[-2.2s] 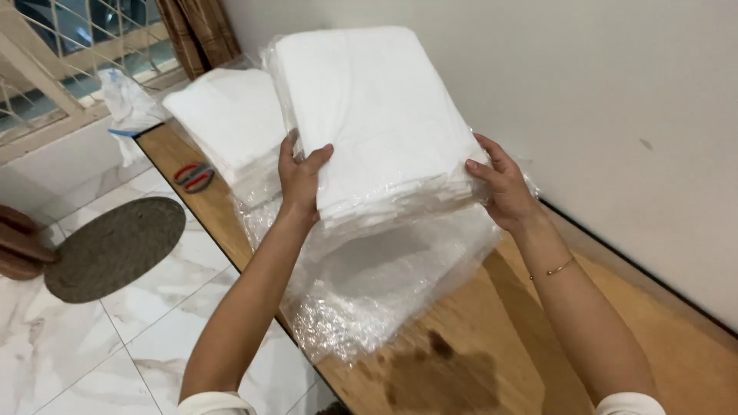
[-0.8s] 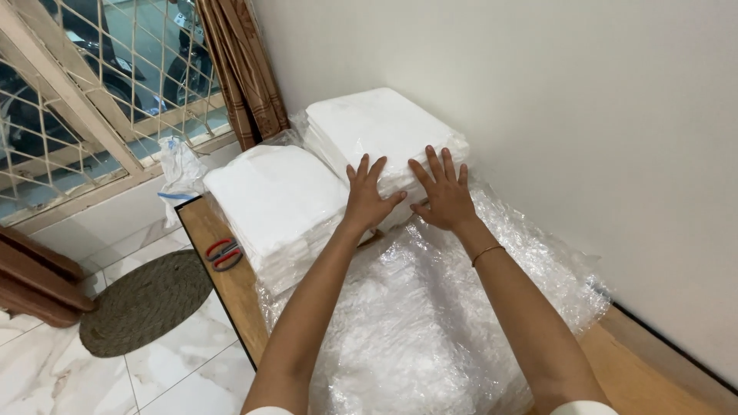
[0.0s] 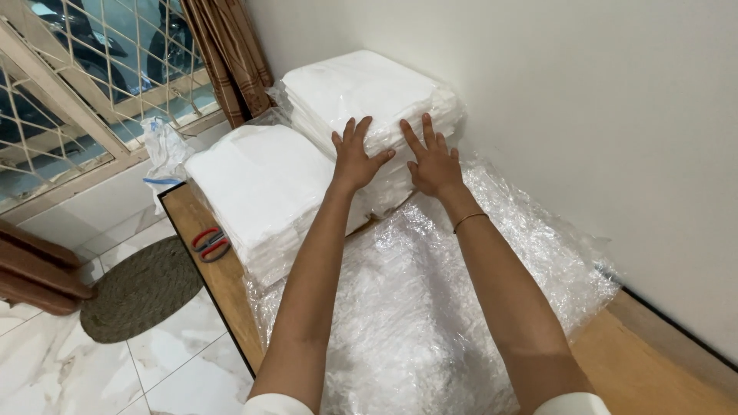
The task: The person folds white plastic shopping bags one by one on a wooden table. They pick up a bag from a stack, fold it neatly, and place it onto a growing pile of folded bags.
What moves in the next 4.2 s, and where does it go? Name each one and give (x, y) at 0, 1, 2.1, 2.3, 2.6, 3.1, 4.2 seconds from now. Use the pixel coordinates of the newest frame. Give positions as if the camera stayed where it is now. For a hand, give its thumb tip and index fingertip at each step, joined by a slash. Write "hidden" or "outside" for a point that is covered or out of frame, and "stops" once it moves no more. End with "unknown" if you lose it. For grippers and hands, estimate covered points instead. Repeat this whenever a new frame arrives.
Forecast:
left hand: (394, 151)/(370, 118) (394, 161)/(392, 123) outside outside outside outside unknown
right hand: (411, 162)/(402, 123) (409, 181)/(401, 128) outside outside unknown

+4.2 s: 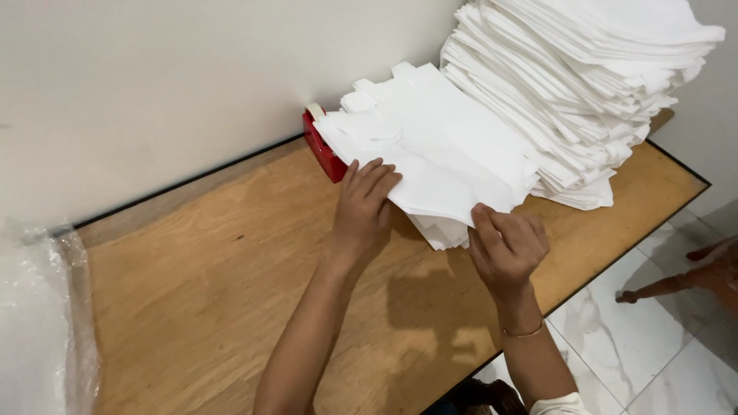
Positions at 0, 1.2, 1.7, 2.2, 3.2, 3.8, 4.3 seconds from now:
white tote bag: (421, 167) (258, 270) (257, 261) (258, 266) (264, 266) (278, 255) (283, 254)
left hand: (385, 194)/(399, 175) (191, 251)/(150, 250) (230, 292)/(205, 278) (240, 302)/(221, 282) (237, 304)/(211, 281) (248, 315)/(230, 282) (254, 312)/(240, 281)
right hand: (479, 212)/(472, 210) (348, 267)/(305, 313) (329, 273)/(345, 303) (317, 305)/(313, 274) (323, 299)/(322, 268) (337, 289)/(336, 257) (337, 288)/(338, 250)

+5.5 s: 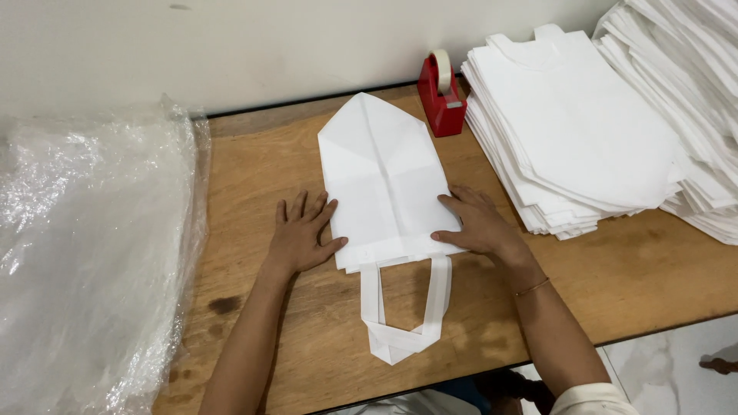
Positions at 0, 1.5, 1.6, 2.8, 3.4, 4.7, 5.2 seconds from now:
white tote bag: (577, 120) (577, 120) (577, 120) (509, 72) (391, 170) (388, 188) (388, 187)
left hand: (345, 239)/(336, 202) (462, 221)/(455, 171) (481, 220)/(484, 168) (395, 23)/(382, 8) (332, 160)/(303, 138) (348, 174)/(329, 160) (354, 176)/(329, 160)
right hand: (430, 235)/(440, 197) (546, 199)/(581, 163) (554, 209)/(590, 172) (731, 121)/(674, 85) (480, 191)/(453, 192) (441, 265)/(433, 263) (452, 234)/(451, 229)

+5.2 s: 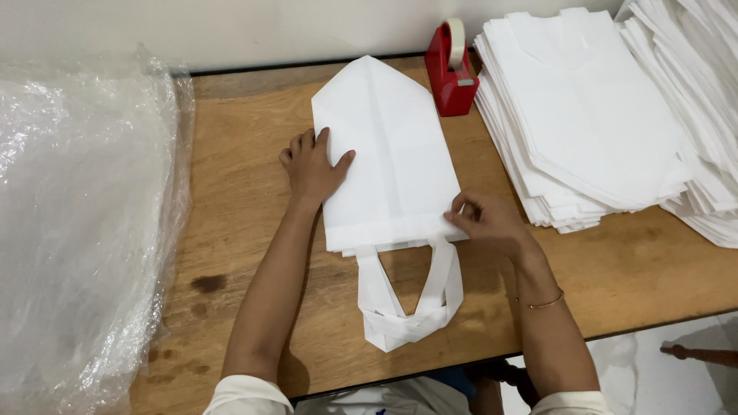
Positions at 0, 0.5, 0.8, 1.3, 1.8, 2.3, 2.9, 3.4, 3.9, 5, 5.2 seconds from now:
white tote bag: (582, 106) (582, 106) (582, 106) (582, 106) (582, 106) (582, 106) (582, 106) (585, 115) (656, 118) (385, 162) (386, 160)
left hand: (351, 151)/(325, 131) (354, 156)/(330, 134) (362, 160)/(339, 134) (363, 170)/(346, 141) (364, 170)/(347, 141) (369, 160)/(346, 134) (535, 195)/(554, 151) (536, 198)/(550, 165) (527, 71)/(521, 62) (326, 132)/(302, 111) (326, 138)/(310, 118)
right hand: (452, 219)/(452, 215) (436, 200)/(445, 176) (429, 202)/(437, 175) (428, 206)/(436, 177) (429, 205)/(438, 174) (450, 190)/(458, 164) (565, 207)/(599, 176) (587, 209)/(591, 204) outside (447, 237)/(436, 210) (452, 239)/(439, 225)

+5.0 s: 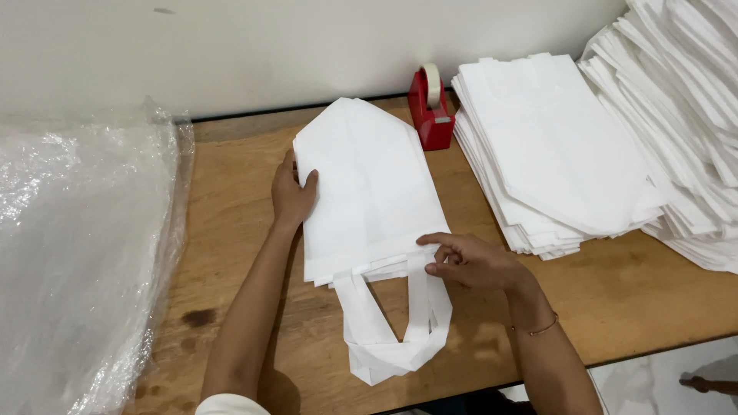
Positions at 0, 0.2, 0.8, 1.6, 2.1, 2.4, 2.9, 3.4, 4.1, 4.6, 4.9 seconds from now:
white tote bag: (369, 196) (370, 194) (374, 196) (371, 196) (370, 196) (371, 195) (369, 196) (371, 199) (411, 212) stops
white tote bag: (556, 141) (556, 141) (556, 141) (556, 141) (556, 141) (556, 141) (556, 141) (556, 141) (556, 141) (619, 186) (652, 116)
left hand: (313, 171)/(291, 152) (314, 176)/(299, 158) (328, 184)/(313, 166) (331, 180)/(314, 168) (316, 171)/(310, 165) (314, 170)/(309, 166) (320, 173)/(315, 167) (328, 174)/(316, 167) (512, 235)/(539, 203) (529, 149)/(535, 139) (498, 62)/(480, 71)
right hand: (428, 267)/(419, 240) (433, 268)/(422, 255) (451, 229)/(444, 217) (427, 220)/(440, 200) (420, 211)/(436, 193) (425, 219)/(440, 199) (418, 231)/(436, 203) (421, 232)/(436, 203) (551, 240)/(570, 216) (710, 202)/(730, 215) outside

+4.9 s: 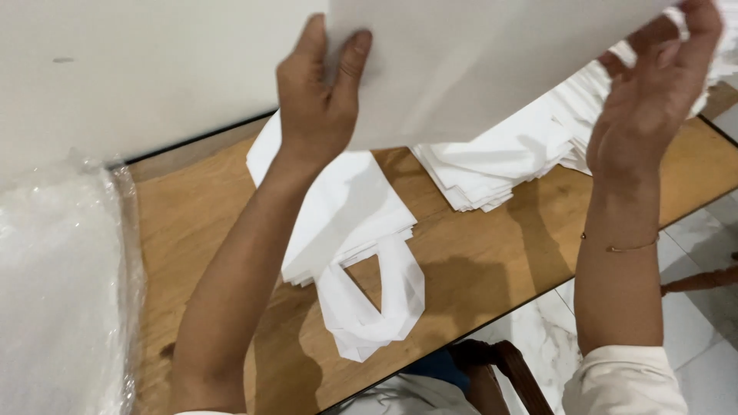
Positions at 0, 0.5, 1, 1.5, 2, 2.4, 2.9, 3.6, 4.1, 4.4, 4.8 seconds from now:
white tote bag: (490, 58) (296, 124) (322, 188) (330, 188) (322, 184) (322, 184) (321, 184) (327, 190) stops
white tote bag: (507, 144) (507, 144) (507, 144) (507, 144) (507, 144) (507, 144) (507, 144) (507, 144) (473, 104) (489, 125) (436, 75)
left hand: (359, 39)/(351, 50) (197, 105)/(202, 99) (263, 173)/(249, 176) (272, 176)/(244, 170) (273, 183)/(261, 183) (278, 185)/(265, 184) (279, 184)/(264, 184) (377, 175)/(366, 142) (466, 192)/(464, 150) (445, 139)/(438, 91) (316, 46)/(312, 63)
right hand: (640, 62)/(680, 1) (434, 214)/(404, 161) (401, 274)/(391, 263) (423, 237)/(417, 223) (388, 170)/(381, 166) (390, 169)/(383, 167) (392, 170)/(384, 168) (466, 164)/(489, 125) (501, 191)/(500, 174) (532, 152)/(533, 146) (685, 76)/(648, 16)

